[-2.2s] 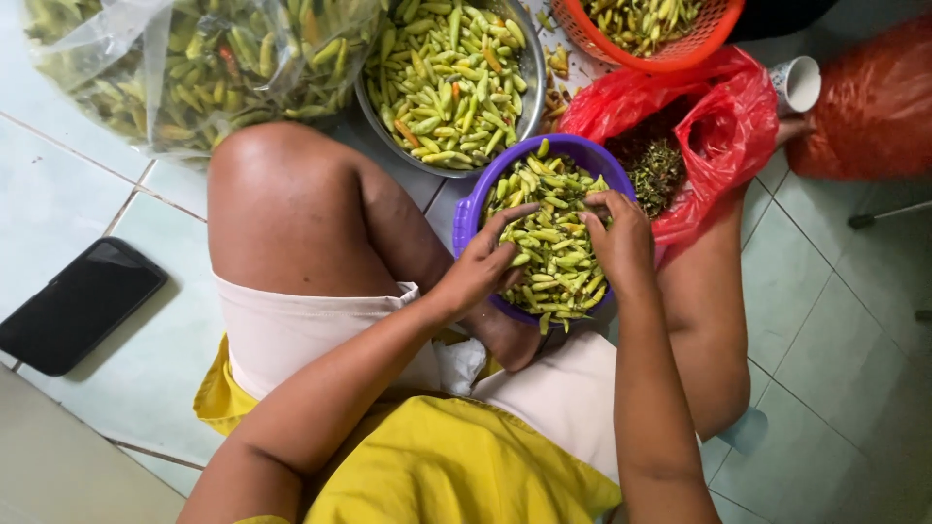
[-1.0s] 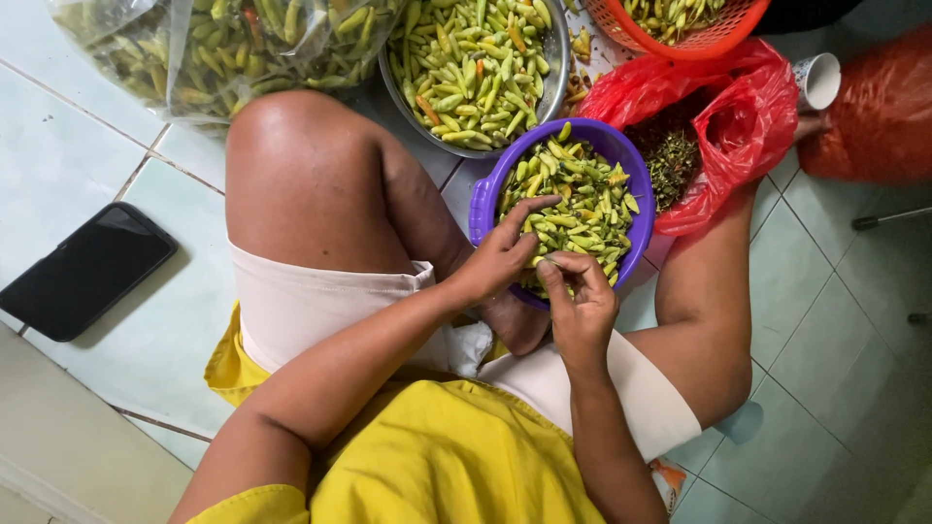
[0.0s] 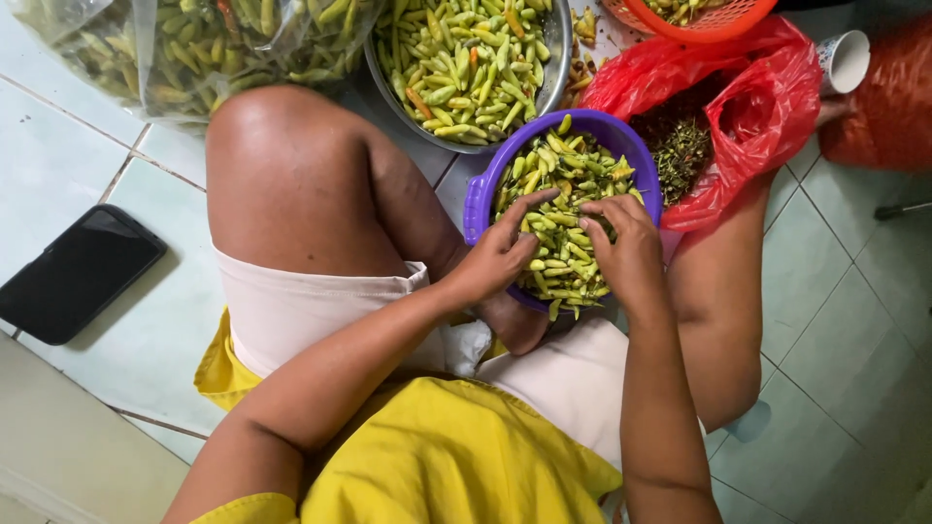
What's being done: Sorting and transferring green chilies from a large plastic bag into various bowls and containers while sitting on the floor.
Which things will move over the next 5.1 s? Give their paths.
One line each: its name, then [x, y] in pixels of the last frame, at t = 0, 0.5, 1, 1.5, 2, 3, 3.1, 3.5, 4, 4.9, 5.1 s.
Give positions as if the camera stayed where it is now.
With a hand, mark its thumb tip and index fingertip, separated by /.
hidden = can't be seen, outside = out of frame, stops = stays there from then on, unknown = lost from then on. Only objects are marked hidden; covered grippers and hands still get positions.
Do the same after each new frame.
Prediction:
small green chili: hidden [549, 233] [543, 265] [545, 264] hidden hidden hidden hidden hidden hidden hidden
left hand: [525, 239]/[554, 189] [532, 247]/[559, 195] [548, 280]/[587, 229] [529, 277]/[560, 208] [540, 265]/[556, 195] [482, 198]/[452, 116] [465, 180]/[436, 111] [471, 182]/[479, 129] [501, 213]/[510, 152] [516, 276]/[515, 269] [516, 279]/[518, 268]
right hand: [582, 225]/[583, 211] [571, 244]/[578, 230] [549, 268]/[553, 262] [694, 209]/[738, 163] [525, 288]/[528, 242] [500, 194]/[496, 178] [546, 173]/[543, 153] [588, 109]/[581, 89] [597, 185]/[601, 169] [533, 272]/[531, 267] [534, 278]/[538, 275]

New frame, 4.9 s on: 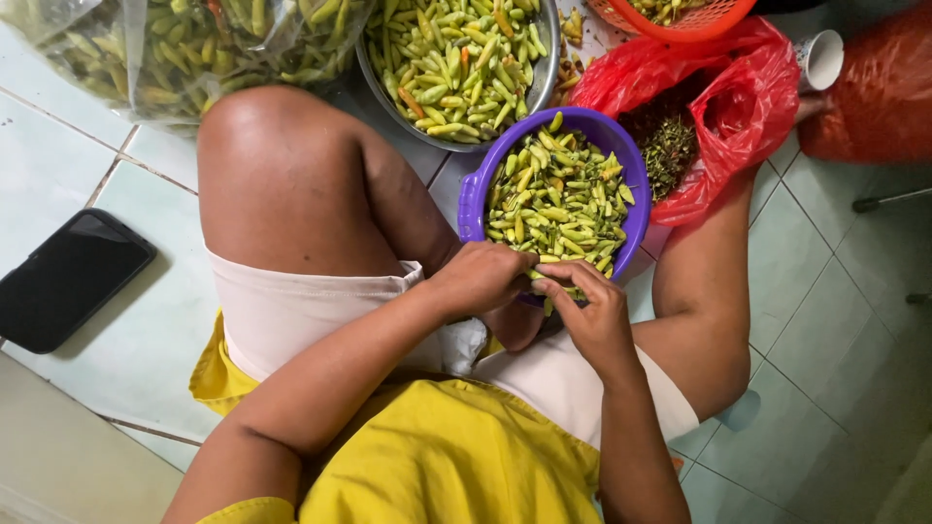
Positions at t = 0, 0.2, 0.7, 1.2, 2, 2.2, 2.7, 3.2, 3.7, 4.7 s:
left hand: [522, 283]/[521, 276] [522, 286]/[524, 275] [520, 272]/[529, 268] [502, 264]/[518, 248] [474, 234]/[483, 219] [475, 222]/[490, 209] [498, 241]/[511, 249] [514, 227]/[525, 244] [471, 88]/[486, 39] [538, 229]/[548, 210]
right hand: [539, 281]/[537, 276] [540, 286]/[544, 283] [575, 255]/[572, 252] [554, 171]/[557, 144] [542, 231]/[542, 227] [529, 229]/[532, 229] [556, 241]/[550, 238] [606, 187]/[610, 154] [593, 195]/[584, 186] [599, 216]/[589, 215]

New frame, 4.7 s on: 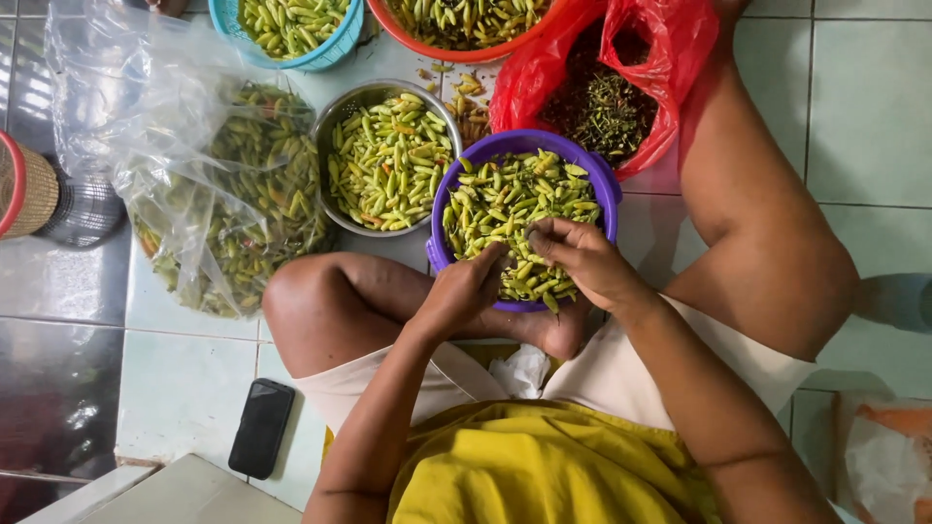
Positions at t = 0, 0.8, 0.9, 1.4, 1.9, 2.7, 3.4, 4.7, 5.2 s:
small green chili: hidden hidden hidden hidden hidden hidden hidden [516, 242] [469, 216]
left hand: [503, 272]/[509, 251] [414, 226]/[415, 204] [402, 209]/[387, 176] [506, 239]/[517, 212] [487, 238]/[497, 210] [404, 209]/[383, 165] [513, 237]/[515, 217] [501, 255]/[515, 238] [467, 232]/[468, 219]
right hand: [530, 238]/[525, 241] [547, 212]/[537, 197] [549, 216]/[541, 204] [533, 229]/[520, 218] [549, 224]/[533, 211] [562, 200]/[555, 185] [526, 210]/[528, 210] [549, 214]/[539, 214] [560, 217]/[564, 202]

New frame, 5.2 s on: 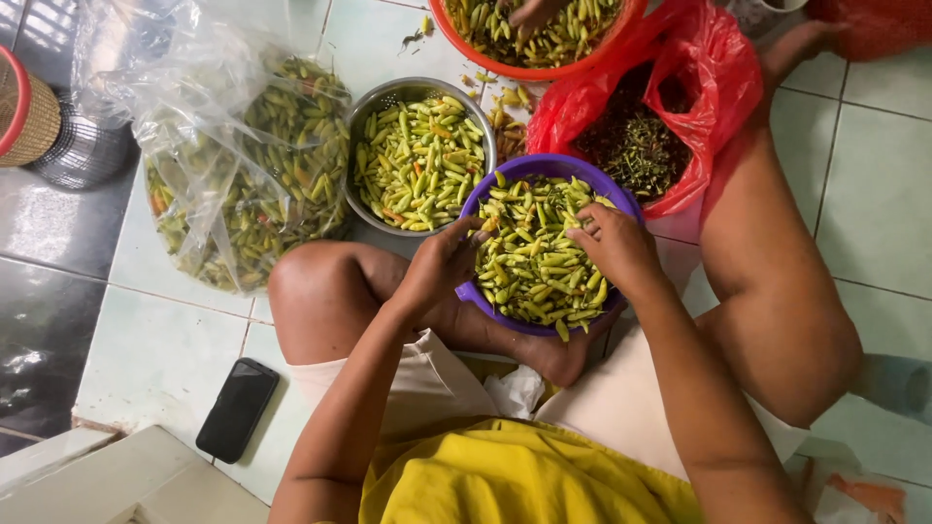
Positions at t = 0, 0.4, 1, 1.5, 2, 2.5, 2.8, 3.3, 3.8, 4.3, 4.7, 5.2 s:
small green chili: hidden hidden hidden hidden [521, 274] [510, 271] [451, 233] hidden hidden hidden hidden hidden
left hand: [486, 240]/[487, 227] [432, 209]/[412, 167] [525, 251]/[536, 232] [493, 242]/[505, 196] [506, 258]/[520, 193] [495, 261]/[511, 198] [431, 228]/[431, 181] [401, 221]/[398, 181] [373, 191]/[364, 169] [503, 234]/[508, 182] [527, 256]/[535, 199] [517, 269]/[527, 242]
right hand: [576, 236]/[581, 222] [589, 226]/[583, 209] [554, 241]/[557, 238] [533, 254]/[530, 256] [544, 271]/[540, 273] [579, 237]/[558, 234] [642, 181]/[646, 141] [542, 260]/[542, 250] [574, 227]/[564, 225] [573, 220]/[570, 213] [540, 244]/[542, 240] [524, 257]/[526, 259]

